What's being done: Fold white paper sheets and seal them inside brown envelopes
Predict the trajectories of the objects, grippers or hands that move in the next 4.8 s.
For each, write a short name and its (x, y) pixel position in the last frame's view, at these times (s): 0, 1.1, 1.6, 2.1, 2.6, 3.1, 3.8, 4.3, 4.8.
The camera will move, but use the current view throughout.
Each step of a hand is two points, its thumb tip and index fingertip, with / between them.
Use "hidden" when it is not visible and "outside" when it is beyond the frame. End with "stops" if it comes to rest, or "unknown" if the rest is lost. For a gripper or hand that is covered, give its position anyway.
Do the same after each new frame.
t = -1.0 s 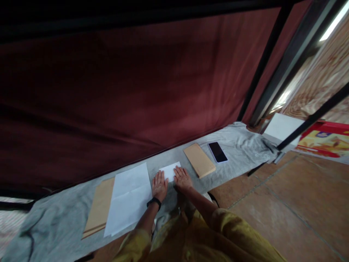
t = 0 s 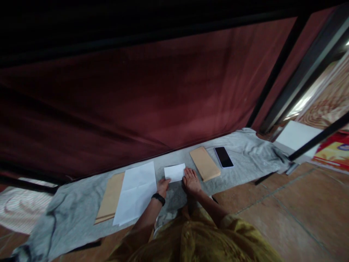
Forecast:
small folded white paper: (175, 172) (179, 179) stops
left hand: (172, 177)/(171, 178) (179, 184)/(181, 184) (172, 179)/(172, 181) (171, 177)/(169, 174) (181, 200)/(177, 189) (182, 199)/(178, 188) (179, 198)/(177, 188) (184, 197)/(178, 186) (187, 198)/(181, 185)
right hand: (184, 179)/(183, 171) (183, 171)/(182, 170) unknown

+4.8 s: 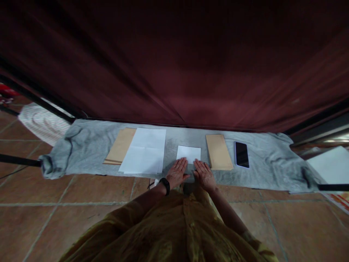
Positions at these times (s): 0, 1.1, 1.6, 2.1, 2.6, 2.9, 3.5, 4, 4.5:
left hand: (189, 176)/(187, 162) (185, 176)/(182, 162) (182, 174)/(179, 162) (190, 159)/(191, 151) (183, 157)/(183, 148) (183, 157)/(182, 148) (183, 158)/(180, 148) (183, 161)/(183, 151) (186, 174)/(184, 161)
right hand: (195, 172)/(194, 163) (188, 162)/(186, 154) (195, 164)/(194, 155) (193, 163)/(193, 155) (194, 163)/(193, 154) (186, 158)/(185, 152) (193, 157)/(197, 149) stops

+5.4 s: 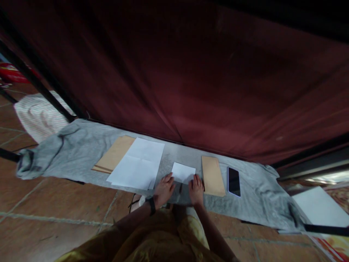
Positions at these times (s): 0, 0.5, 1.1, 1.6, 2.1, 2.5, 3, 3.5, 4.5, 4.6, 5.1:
left hand: (173, 186)/(175, 180) (174, 189)/(175, 179) (172, 186)/(174, 176) (182, 195)/(182, 182) (180, 180)/(183, 172) (181, 176)/(180, 167) (181, 177)/(180, 166) (182, 178)/(180, 168) (177, 179)/(179, 169) (179, 184)/(182, 173) (181, 191)/(181, 182)
right hand: (191, 183)/(193, 176) (192, 174)/(192, 170) (194, 174)/(194, 174) (189, 180)/(190, 171) (182, 187)/(181, 178) (183, 189)/(182, 179) (188, 185)/(188, 176) (186, 178)/(186, 170) (193, 183)/(190, 172) (193, 182)/(190, 172) (174, 173)/(172, 168)

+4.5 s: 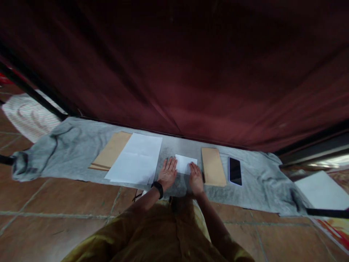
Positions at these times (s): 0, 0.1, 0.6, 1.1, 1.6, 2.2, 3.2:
left hand: (176, 172)/(178, 162) (179, 177)/(181, 166) (181, 184)/(181, 175) (182, 184)/(182, 173) (178, 183)/(179, 171) (179, 183)/(181, 173) (180, 184)/(181, 173)
right hand: (193, 176)/(190, 165) (193, 174)/(190, 164) (173, 167)/(171, 161) (175, 160)/(174, 155) (181, 180)/(181, 171) (192, 184)/(190, 175) (184, 186)/(183, 176)

